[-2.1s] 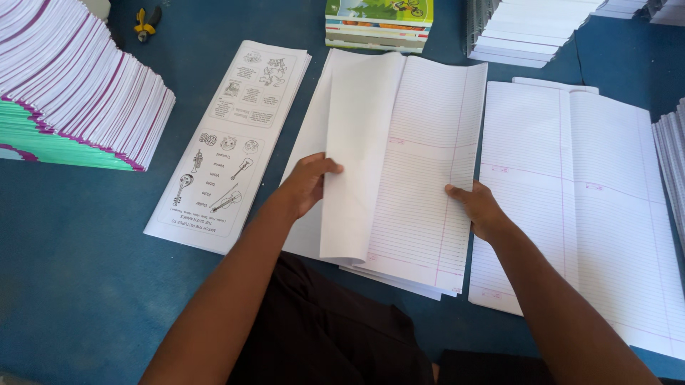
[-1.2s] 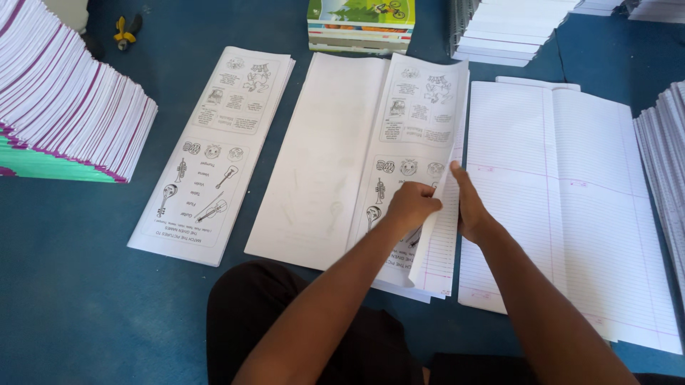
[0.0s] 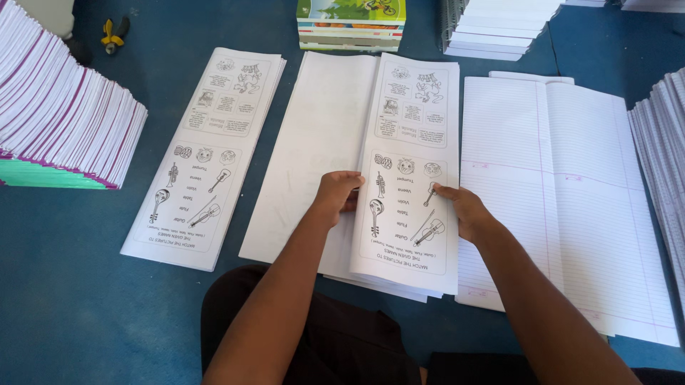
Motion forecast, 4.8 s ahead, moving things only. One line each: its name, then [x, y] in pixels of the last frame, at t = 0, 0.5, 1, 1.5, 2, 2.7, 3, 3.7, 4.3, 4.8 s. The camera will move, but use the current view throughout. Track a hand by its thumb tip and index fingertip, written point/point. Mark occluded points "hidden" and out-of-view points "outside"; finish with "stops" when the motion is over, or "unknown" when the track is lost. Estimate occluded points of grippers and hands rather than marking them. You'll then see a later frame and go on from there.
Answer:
folded picture sheet with ruled pages: [409, 166] [413, 165] [413, 167] [417, 168] [410, 170] [422, 121] [433, 81] [434, 75] stops
left hand: [364, 180]/[365, 179] [380, 185]/[380, 185] [380, 193]/[379, 190] [388, 209]/[387, 207] [389, 220]/[385, 212] [383, 121]/[386, 118] [389, 71]/[393, 63] [380, 85]/[381, 76] [372, 102]/[372, 97] [373, 110]/[376, 109]
right hand: [436, 185]/[434, 193] [438, 179]/[446, 185] [446, 169]/[440, 178] [440, 183]/[442, 178] [429, 199]/[433, 184] [445, 173]/[453, 145] [461, 121]/[465, 98] [481, 80]/[491, 60] [477, 84]/[487, 57] [478, 89]/[485, 58]

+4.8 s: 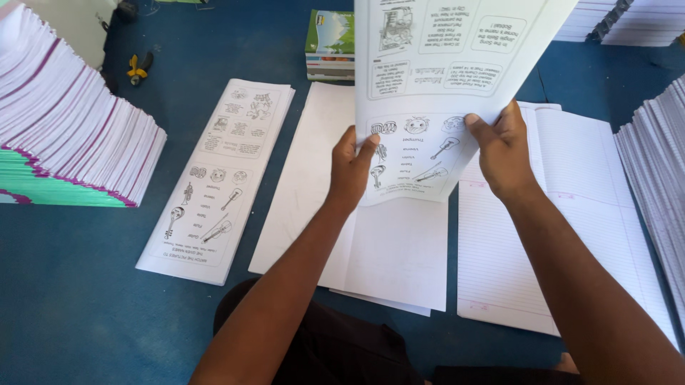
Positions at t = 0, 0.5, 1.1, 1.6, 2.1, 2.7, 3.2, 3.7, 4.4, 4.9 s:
folded picture sheet with ruled pages: [430, 102] [421, 96] [296, 99] [220, 140] [213, 170] [220, 170] [219, 171] [219, 172] [223, 168] [223, 168]
left hand: [377, 135]/[379, 134] [364, 115]/[366, 112] [252, 96]/[245, 89] [177, 144]/[170, 139] [179, 174]/[168, 166] [190, 178]/[176, 170] [189, 178]/[177, 172] [188, 181]/[174, 170] [314, 169]/[311, 168] [423, 220]/[420, 213]
right hand: [470, 117]/[474, 90] [462, 113]/[459, 104] [336, 116]/[334, 107] [250, 153]/[252, 150] [232, 178]/[236, 178] [239, 171]/[250, 168] [239, 178]/[251, 170] [238, 178]/[260, 170] [343, 183]/[353, 185] [446, 229]/[454, 229]

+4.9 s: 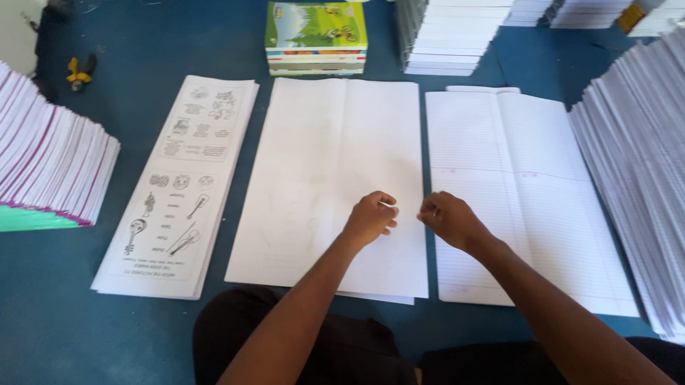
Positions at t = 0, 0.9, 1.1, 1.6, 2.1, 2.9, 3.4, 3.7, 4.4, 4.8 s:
left hand: [396, 210]/[393, 203] [435, 219]/[422, 215] [436, 222]/[432, 219] [452, 218]/[430, 211] [450, 223]/[444, 229] [449, 223]/[444, 228] [451, 221]/[446, 227] [451, 221]/[447, 226] [447, 222]/[441, 228] [445, 221]/[439, 224]
right hand: [419, 216]/[427, 216] [451, 296]/[454, 282] [458, 279]/[462, 275] [474, 276]/[478, 259] [612, 168]/[633, 147] outside outside outside outside outside

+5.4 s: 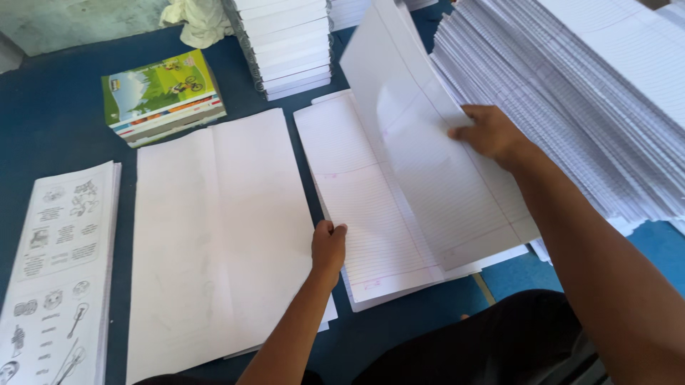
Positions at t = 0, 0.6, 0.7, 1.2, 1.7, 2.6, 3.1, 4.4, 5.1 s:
large ruled sheet: [364, 198] [368, 195] [367, 196] [368, 196] [368, 192] [401, 174] [411, 180] [413, 177] [391, 167]
folded bundle of ruled pages: [439, 150] [446, 173] [445, 174] [442, 176] [443, 175] [452, 215] hidden hidden hidden
left hand: [344, 225]/[341, 234] [325, 223]/[322, 232] [327, 223]/[324, 231] [332, 216]/[330, 225] [343, 208]/[344, 215] [435, 200]/[429, 208] [418, 209]/[416, 209] [386, 220]/[383, 223] [234, 255]/[235, 251]
right hand: [451, 133]/[456, 117] [459, 158]/[462, 156] [457, 158]/[461, 156] [454, 162]/[458, 161] [455, 166]/[460, 162] [450, 160]/[447, 180] [435, 194]/[448, 193] [436, 187]/[447, 195] [413, 175]/[421, 170]

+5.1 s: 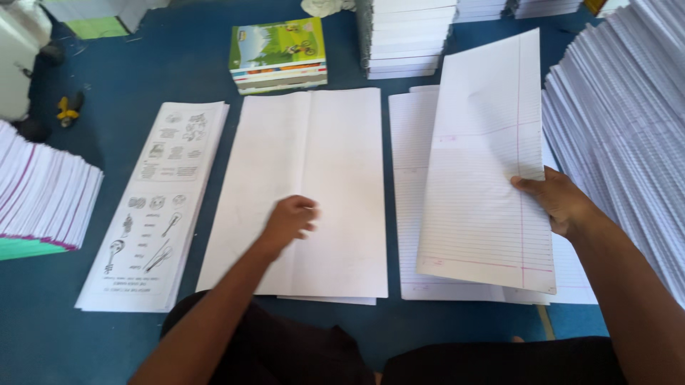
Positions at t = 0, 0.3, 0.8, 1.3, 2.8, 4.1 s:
large ruled sheet: [487, 166] [430, 158] [353, 184] [346, 188] [345, 189] hidden
large white sheet with printed pictures: [302, 187] [302, 187] [285, 194] [281, 191] [278, 180] [346, 185]
left hand: [314, 211]/[314, 208] [261, 237]/[231, 213] [281, 250]/[235, 216] [281, 251]/[239, 218] [255, 185]/[269, 187] [322, 205]/[323, 204]
right hand: [512, 178]/[518, 176] [452, 175]/[458, 170] [374, 200]/[379, 197] [367, 207]/[374, 206] [365, 206]/[376, 203] [367, 207]/[373, 210]

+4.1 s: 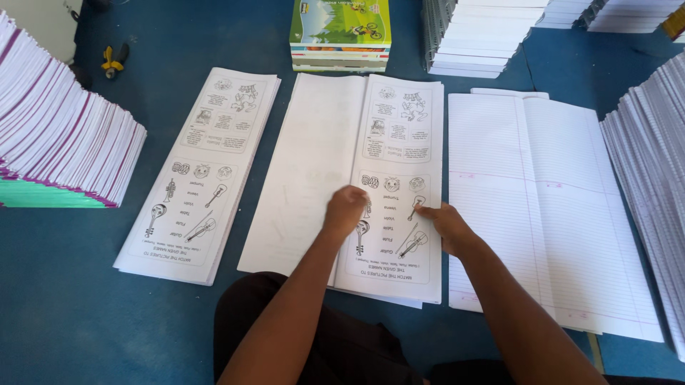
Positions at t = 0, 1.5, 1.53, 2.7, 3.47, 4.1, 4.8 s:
large white sheet with printed pictures: [394, 180] [399, 176] [399, 176] [414, 130] [416, 89] [418, 97] [420, 98]
left hand: [368, 197]/[366, 196] [369, 193]/[375, 197] [368, 193]/[376, 197] [369, 159]/[373, 157] [365, 101]/[371, 89] [373, 127]/[374, 122] [364, 134]/[365, 130]
right hand: [416, 206]/[418, 210] [463, 178]/[448, 200] [463, 179]/[446, 202] [443, 162]/[441, 152] [468, 90]/[475, 65] [455, 116]/[466, 90] [461, 124]/[471, 88]

